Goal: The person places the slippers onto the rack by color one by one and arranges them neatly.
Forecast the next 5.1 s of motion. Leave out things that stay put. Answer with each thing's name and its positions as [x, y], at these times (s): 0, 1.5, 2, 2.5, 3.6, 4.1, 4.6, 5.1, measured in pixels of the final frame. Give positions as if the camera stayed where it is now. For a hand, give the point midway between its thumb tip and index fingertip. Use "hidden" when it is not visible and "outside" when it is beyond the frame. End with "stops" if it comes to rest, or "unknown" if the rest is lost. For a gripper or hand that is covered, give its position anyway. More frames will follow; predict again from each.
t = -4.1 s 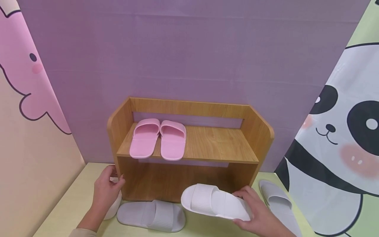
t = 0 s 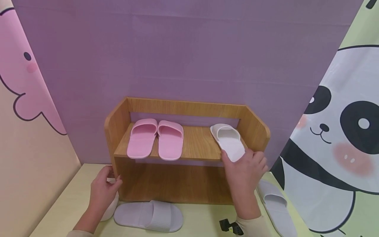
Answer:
left hand: [128, 171] [128, 171] [128, 171] [128, 171] [128, 171] [128, 171] [126, 174] [118, 183]
right hand: [240, 152] [247, 157] [257, 170] [257, 175] [253, 173] stops

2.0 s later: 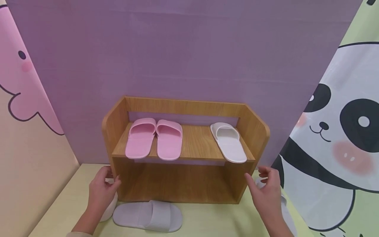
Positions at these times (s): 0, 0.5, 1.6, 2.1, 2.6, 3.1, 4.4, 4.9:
white slipper: [111, 200] [111, 200] [111, 200] [111, 200] [111, 200] [111, 200] [108, 192] [108, 190]
left hand: [127, 171] [127, 171] [127, 171] [127, 171] [125, 174] [117, 184] [118, 194] [116, 196]

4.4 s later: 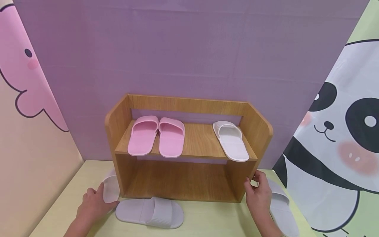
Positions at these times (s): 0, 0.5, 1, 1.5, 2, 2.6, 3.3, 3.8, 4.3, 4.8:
white slipper: [111, 188] [111, 186] [109, 182] [108, 180] [105, 173] [103, 168] [99, 159] [95, 153] [91, 150] [87, 149]
left hand: [121, 190] [119, 192] [118, 187] [116, 184] [113, 181] [113, 175] [109, 168] [105, 165] [104, 164] [101, 163]

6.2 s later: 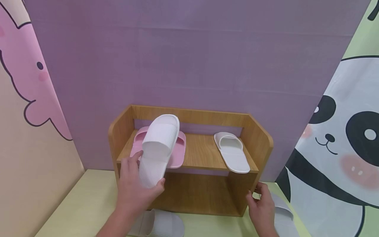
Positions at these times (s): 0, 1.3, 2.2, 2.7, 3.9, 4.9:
white slipper: [158, 150] [200, 139] [203, 142] [202, 145] [204, 148] [205, 150]
left hand: [162, 164] [203, 151] [207, 152] [208, 155] [213, 161] [215, 161]

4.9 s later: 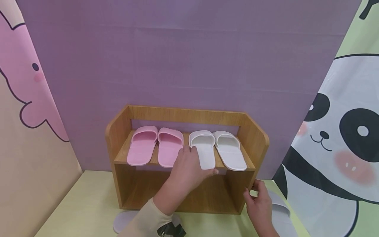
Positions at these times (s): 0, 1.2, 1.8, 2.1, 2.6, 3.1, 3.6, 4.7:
gray slipper: [126, 222] [126, 222] [126, 222] [126, 222] [149, 223] [149, 223] [150, 223] [156, 222]
left hand: [212, 159] [175, 182] [159, 206] [153, 215] [149, 219] [146, 221] [145, 222] [151, 222]

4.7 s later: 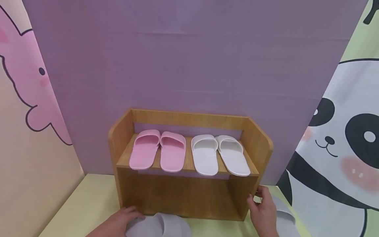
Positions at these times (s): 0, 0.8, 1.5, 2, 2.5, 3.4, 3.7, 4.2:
gray slipper: [158, 228] [166, 215] [169, 205] [169, 198] [170, 192] [171, 189] stops
left hand: [153, 227] [161, 216] [164, 210] [165, 205] [170, 199] [174, 194] [176, 194] [177, 198]

